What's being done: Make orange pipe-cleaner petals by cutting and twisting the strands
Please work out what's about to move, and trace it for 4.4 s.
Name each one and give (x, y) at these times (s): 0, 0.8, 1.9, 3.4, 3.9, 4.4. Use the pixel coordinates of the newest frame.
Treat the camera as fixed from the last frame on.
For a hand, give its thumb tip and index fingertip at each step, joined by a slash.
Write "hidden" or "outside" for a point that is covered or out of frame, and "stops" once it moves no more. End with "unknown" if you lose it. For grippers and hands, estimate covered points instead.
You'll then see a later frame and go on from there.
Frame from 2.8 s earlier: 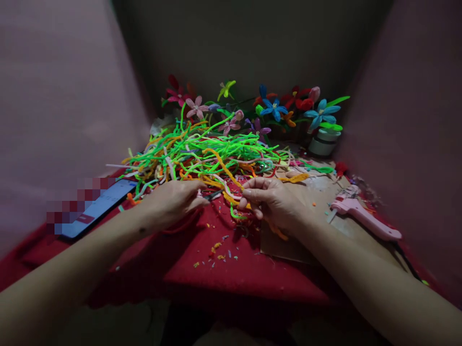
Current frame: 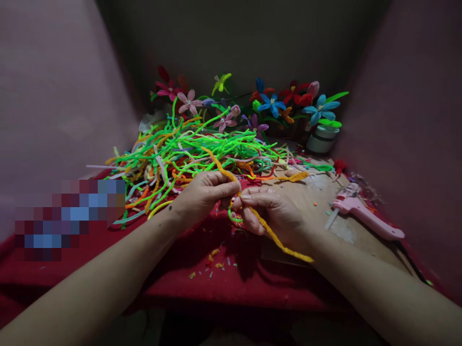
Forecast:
long orange pipe cleaner: (245, 202) (237, 200) (258, 236) (269, 235) stops
left hand: (242, 188)/(239, 195) (238, 176)/(238, 186) (240, 184)/(236, 192) (234, 190)/(222, 198) (181, 214)/(176, 213) (163, 218)/(164, 222)
right hand: (241, 199)/(234, 209) (237, 205)/(233, 209) (241, 192)/(233, 204) (239, 198)/(240, 203) (241, 197)/(239, 200) (242, 197)/(240, 200)

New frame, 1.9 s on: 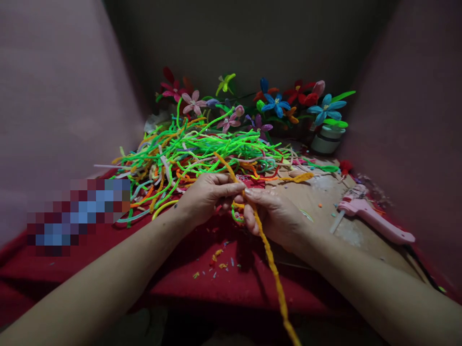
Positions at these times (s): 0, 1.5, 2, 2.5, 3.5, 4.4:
red-handled scissors: hidden hidden (195, 207) (188, 207) (182, 185) (208, 203)
long orange pipe cleaner: (263, 236) (274, 236) stops
left hand: (245, 184)/(241, 192) (239, 190)/(226, 198) (185, 213)/(180, 212) (168, 217)/(169, 221) (159, 189)/(160, 189) (180, 209)/(185, 216)
right hand: (245, 192)/(237, 204) (243, 198)/(244, 204) (245, 197)/(244, 200) (246, 197)/(245, 200) (247, 192)/(247, 188) (250, 196)/(248, 191)

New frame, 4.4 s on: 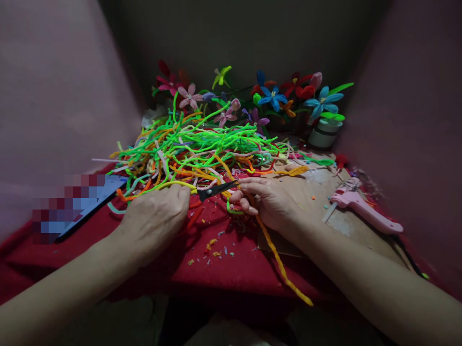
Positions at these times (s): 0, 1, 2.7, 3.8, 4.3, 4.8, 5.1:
red-handled scissors: (202, 195) (202, 193) (205, 175) (199, 158) (202, 170) (205, 197) (206, 197)
left hand: (174, 201)/(179, 208) (174, 198)/(179, 205) (216, 194)/(218, 192) (231, 175)/(224, 183) (203, 189)/(201, 191) (184, 208)/(185, 211) (181, 205)/(186, 209)
right hand: (242, 188)/(241, 183) (242, 191)/(240, 185) (242, 185)/(238, 192) (229, 194)/(232, 200) (240, 182)/(239, 184) stops

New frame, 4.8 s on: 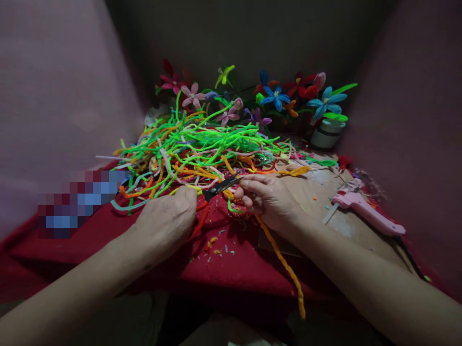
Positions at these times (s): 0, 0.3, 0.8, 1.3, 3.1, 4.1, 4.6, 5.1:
red-handled scissors: (206, 195) (208, 195) (209, 199) (210, 201) hidden (198, 189) stops
long orange pipe cleaner: (265, 229) (266, 229) (266, 232) (265, 232) (259, 231) (233, 194) (208, 175) (220, 171)
left hand: (186, 206)/(187, 209) (183, 202)/(188, 207) (184, 208)/(189, 214) (188, 211)/(190, 217) (230, 188)/(229, 186) (206, 130)/(213, 135) (179, 127)/(177, 128) (198, 133)/(204, 129)
right hand: (241, 182)/(241, 183) (241, 184)/(240, 183) (239, 186)/(241, 184) (239, 187)/(239, 187) (235, 191)/(239, 189) (231, 195)/(223, 203) (226, 195)/(221, 203) (234, 186)/(227, 193)

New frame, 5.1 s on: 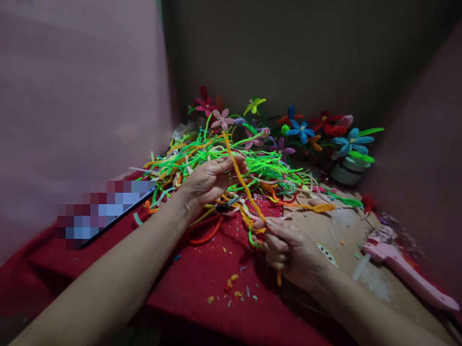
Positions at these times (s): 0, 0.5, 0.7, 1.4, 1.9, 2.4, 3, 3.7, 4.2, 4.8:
long orange pipe cleaner: (253, 203) (251, 207) (253, 209) (239, 192) (238, 176) (244, 175) (274, 208) (281, 222) (279, 216) (274, 214)
left hand: (234, 160)/(241, 158) (229, 157)/(229, 154) (227, 157)/(226, 157) (212, 156)/(211, 151) (227, 156)/(231, 157) (254, 176)/(251, 177) (279, 208)/(275, 209) (283, 227)/(281, 229) (292, 231)/(288, 232) (279, 205)/(271, 207)
right hand: (267, 221)/(259, 228) (264, 227)/(254, 237) (265, 231)/(256, 242) (269, 232)/(256, 238) (272, 220)/(264, 232) (287, 203)/(277, 190) (278, 206)/(272, 217) (262, 237)/(279, 254) (270, 248)/(273, 258) (277, 224)/(268, 233)

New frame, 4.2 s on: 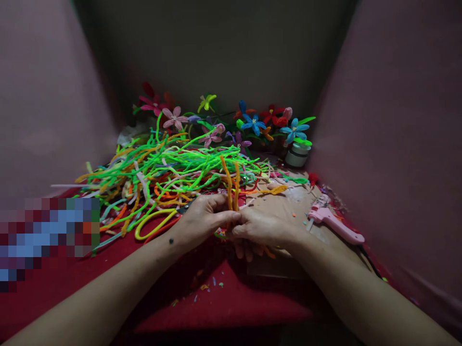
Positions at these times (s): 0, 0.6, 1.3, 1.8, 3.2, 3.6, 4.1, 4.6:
left hand: (243, 216)/(242, 219) (228, 195)/(223, 200) (228, 193)/(221, 209) (232, 199)/(229, 210) (231, 199)/(228, 203) (230, 199)/(226, 207) (232, 203)/(229, 205) (227, 197)/(230, 200)
right hand: (230, 237)/(232, 246) (228, 213)/(224, 224) (231, 200)/(227, 215) (227, 213)/(227, 221) (229, 206)/(231, 214) (225, 208)/(227, 215) (230, 205)/(232, 209) (232, 204)/(234, 207)

